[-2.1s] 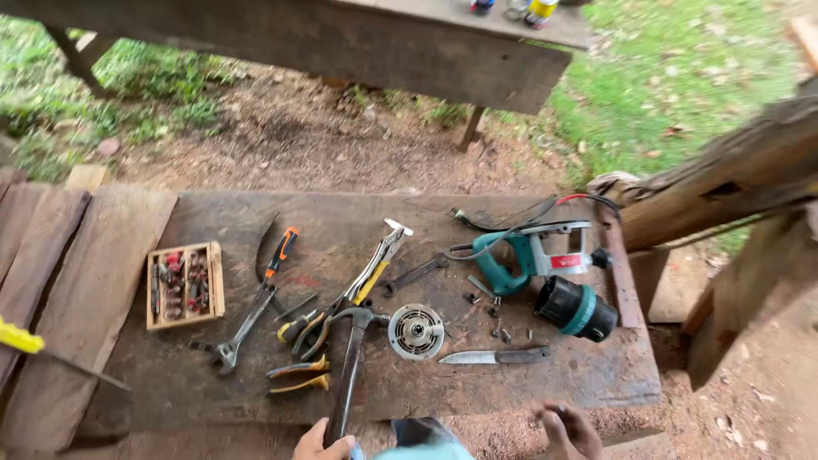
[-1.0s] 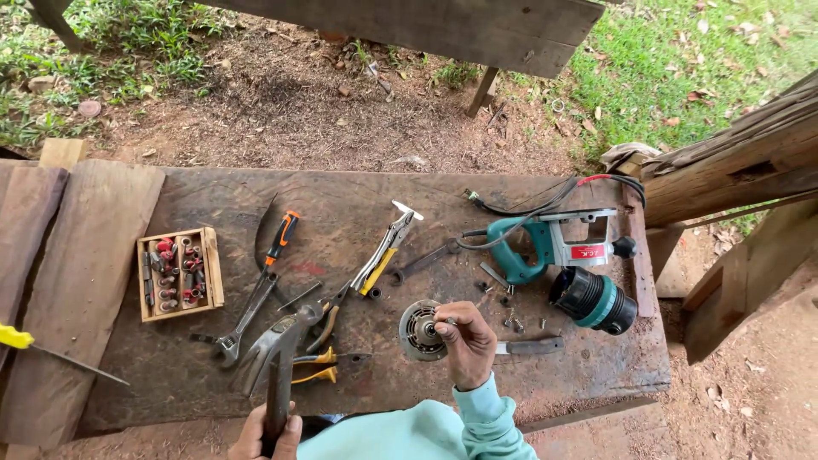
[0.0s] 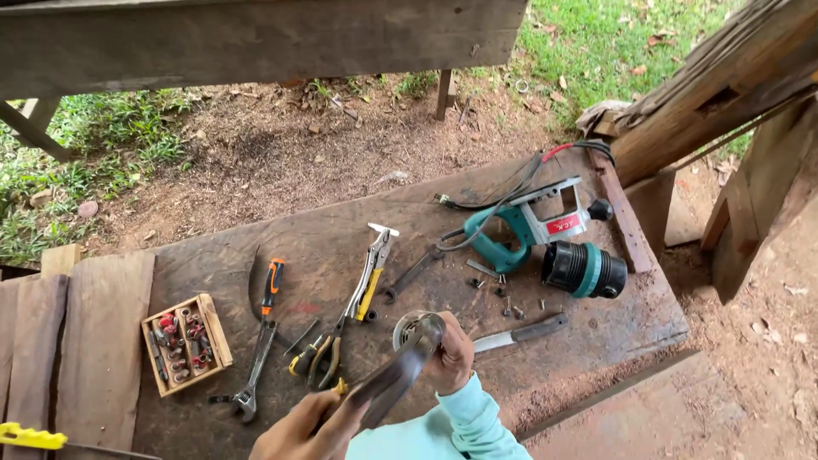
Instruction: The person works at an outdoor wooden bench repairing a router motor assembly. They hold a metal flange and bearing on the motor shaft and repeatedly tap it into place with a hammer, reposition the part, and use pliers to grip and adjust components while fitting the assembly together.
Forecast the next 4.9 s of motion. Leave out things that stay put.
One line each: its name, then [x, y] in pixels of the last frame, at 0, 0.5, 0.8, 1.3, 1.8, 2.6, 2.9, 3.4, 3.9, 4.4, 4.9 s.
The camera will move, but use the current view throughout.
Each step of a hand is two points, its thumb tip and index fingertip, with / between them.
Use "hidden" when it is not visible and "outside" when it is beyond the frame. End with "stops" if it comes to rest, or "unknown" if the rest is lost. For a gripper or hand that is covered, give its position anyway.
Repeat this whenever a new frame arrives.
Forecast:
claw hammer with dark handle: [381, 387] [374, 370] [363, 417] [373, 385] [358, 382] [350, 394] [345, 381] [349, 399] [352, 411] [307, 455] [311, 398]
motor armature with round metal flange: [410, 332] [410, 332] [410, 332] [410, 332] [410, 332] [387, 333] [374, 322] [380, 301] [376, 305] stops
short steel socket punch: hidden hidden hidden hidden [417, 349] [422, 362] [389, 340] hidden hidden hidden hidden
left hand: [344, 407]/[343, 372] [345, 420]/[358, 375] [317, 418]/[316, 395] [335, 419]/[374, 384] [343, 424]/[367, 379] [354, 418]/[339, 408] [366, 386]/[340, 370] [373, 326]/[372, 318] [359, 437]/[336, 428] outside [328, 431]/[334, 384]
right hand: [421, 336]/[420, 329] [421, 340]/[419, 338] [419, 342]/[416, 331] [411, 342]/[412, 333] [422, 347]/[426, 344] [410, 367]/[413, 353] [389, 343]/[387, 334] [377, 335]/[379, 294] [374, 334]/[374, 308] [365, 338]/[374, 319] [368, 339]/[373, 319]

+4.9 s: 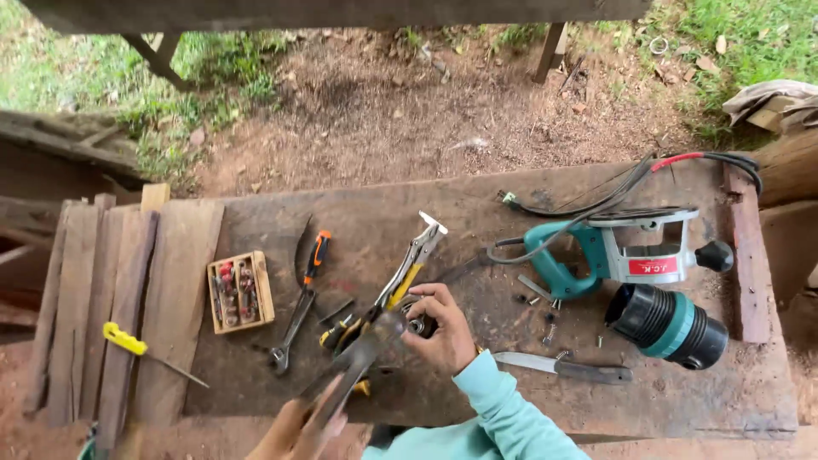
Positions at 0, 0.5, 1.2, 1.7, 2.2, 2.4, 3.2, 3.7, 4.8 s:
claw hammer with dark handle: [339, 390] [369, 429] [323, 385] [385, 360] [385, 370] [385, 375] [386, 397] [401, 370] [380, 359]
motor armature with round metal flange: [417, 317] [409, 324] [421, 333] [431, 340] [433, 333] [428, 336] [420, 336] [468, 350] [495, 368]
left hand: [346, 429]/[358, 387] [346, 424]/[366, 383] [344, 429]/[343, 389] [390, 380]/[372, 360] [432, 355]/[432, 343] [429, 359]/[434, 348] [401, 298]/[399, 301] [408, 394]/[391, 376] [385, 393]/[378, 385]
right hand: [407, 339]/[415, 321] [401, 344]/[407, 325] [410, 346]/[422, 324] [419, 350]/[431, 335] [429, 354]/[423, 339] [415, 371]/[422, 344] [413, 369]/[404, 342] [456, 390]/[455, 367] [492, 407]/[483, 394]

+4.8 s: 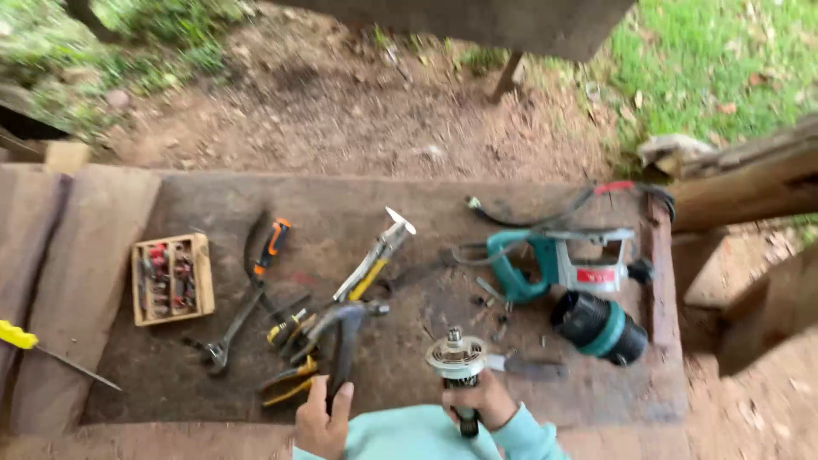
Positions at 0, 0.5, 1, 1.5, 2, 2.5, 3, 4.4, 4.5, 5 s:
claw hammer with dark handle: [343, 351] [363, 355] [415, 330] stops
motor armature with round metal flange: [458, 359] [427, 384] [408, 364] [395, 361] [384, 365] [415, 366] [439, 364] [449, 358] [451, 359] [455, 360]
left hand: [346, 386]/[337, 379] [365, 385]/[343, 369] [440, 396]/[398, 334] [419, 386]/[383, 329] [410, 388]/[372, 328] [437, 395]/[398, 327] [456, 396]/[433, 323] [411, 298]/[400, 296] [420, 292]/[411, 289] [416, 296]/[408, 292]
right hand: [453, 396]/[442, 384] [415, 399]/[405, 366] [374, 384]/[371, 349] [361, 376]/[359, 345] [352, 377]/[345, 343] [387, 384]/[383, 344] [414, 377]/[415, 342] [438, 379]/[454, 332] [438, 381]/[454, 335] [445, 385]/[458, 337]

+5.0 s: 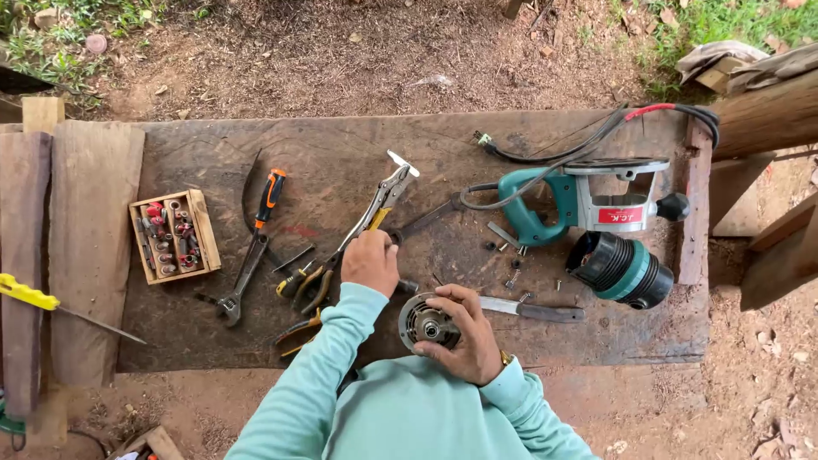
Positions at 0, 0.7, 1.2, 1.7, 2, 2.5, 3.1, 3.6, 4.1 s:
claw hammer with dark handle: [401, 289] [401, 289] [375, 311] [337, 338] [298, 375] [322, 414] outside [338, 423] [399, 298]
left hand: [394, 258]/[385, 254] [404, 342]/[386, 315] [372, 340]/[356, 321] [344, 362]/[333, 340] [317, 383]/[310, 344] [339, 415]/[382, 377] [343, 446]/[355, 449] [352, 423]/[390, 379] [421, 321]/[404, 304]
right hand: [418, 349]/[433, 301] [450, 340]/[443, 323] [437, 342]/[433, 326] [439, 333]/[439, 321] [437, 337]/[435, 323] [435, 352]/[442, 350] [436, 341]/[434, 332] [438, 344]/[437, 349] [439, 339]/[439, 337]

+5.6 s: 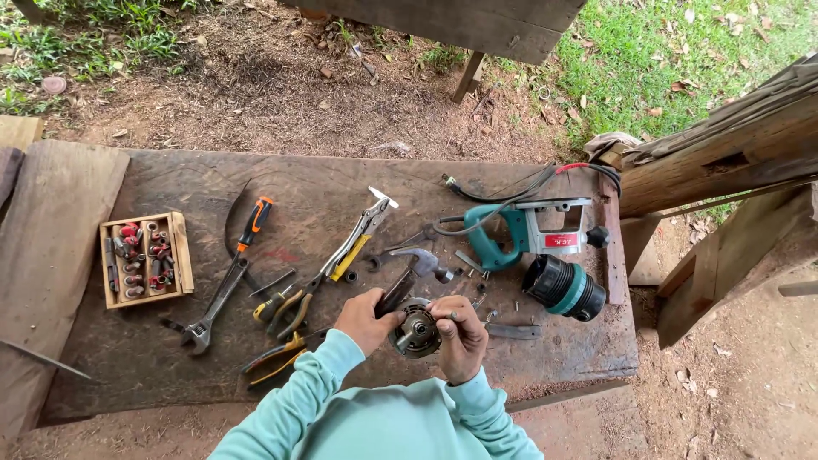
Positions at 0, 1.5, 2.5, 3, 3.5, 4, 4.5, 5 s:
claw hammer with dark handle: [396, 293] [394, 288] [374, 375] [361, 374] [344, 327] [349, 319] stops
motor armature with round metal flange: [415, 328] [414, 324] [406, 319] [406, 319] [406, 319] [406, 319] [412, 317] [416, 312]
short steel socket punch: [447, 317] [434, 312] hidden hidden [404, 328] [401, 329] [404, 328] [416, 323]
left hand: [400, 315]/[390, 306] [401, 312]/[390, 303] [348, 381]/[374, 343] [352, 397]/[394, 354] [346, 369]/[366, 313] [356, 342]/[345, 321] [418, 354]/[405, 284] [426, 341]/[408, 277]
right hand: [441, 323]/[437, 316] [426, 318]/[427, 311] [425, 318]/[423, 310] [415, 341]/[416, 327] [422, 317]/[420, 315] [422, 321]/[416, 316] [433, 323]/[425, 313] [421, 322]/[423, 316]

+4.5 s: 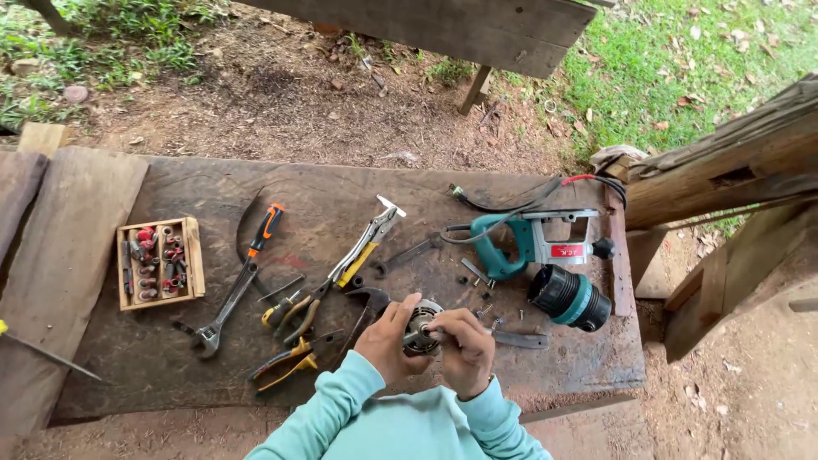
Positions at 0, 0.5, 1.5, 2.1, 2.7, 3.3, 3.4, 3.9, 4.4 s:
claw hammer with dark handle: [360, 326] [360, 326] [360, 326] [360, 326] [360, 326] [363, 326] [356, 327] [357, 334] [412, 373]
short steel socket punch: [414, 336] [425, 332] [440, 320] [438, 318] [428, 320] [415, 325] stops
left hand: [427, 363]/[414, 293] [435, 350]/[418, 286] [437, 360]/[416, 294] [435, 355]/[417, 294] [432, 356]/[416, 291] [356, 339]/[348, 325] [355, 348]/[342, 329] [358, 361]/[351, 309] [389, 389]/[431, 342]
right hand: [442, 332]/[435, 322] [430, 331]/[433, 324] [442, 320]/[442, 315] [434, 321]/[436, 317] [427, 320]/[429, 315] [430, 319]/[432, 314] [430, 319]/[433, 313] [427, 321]/[429, 317] [431, 332]/[429, 326]

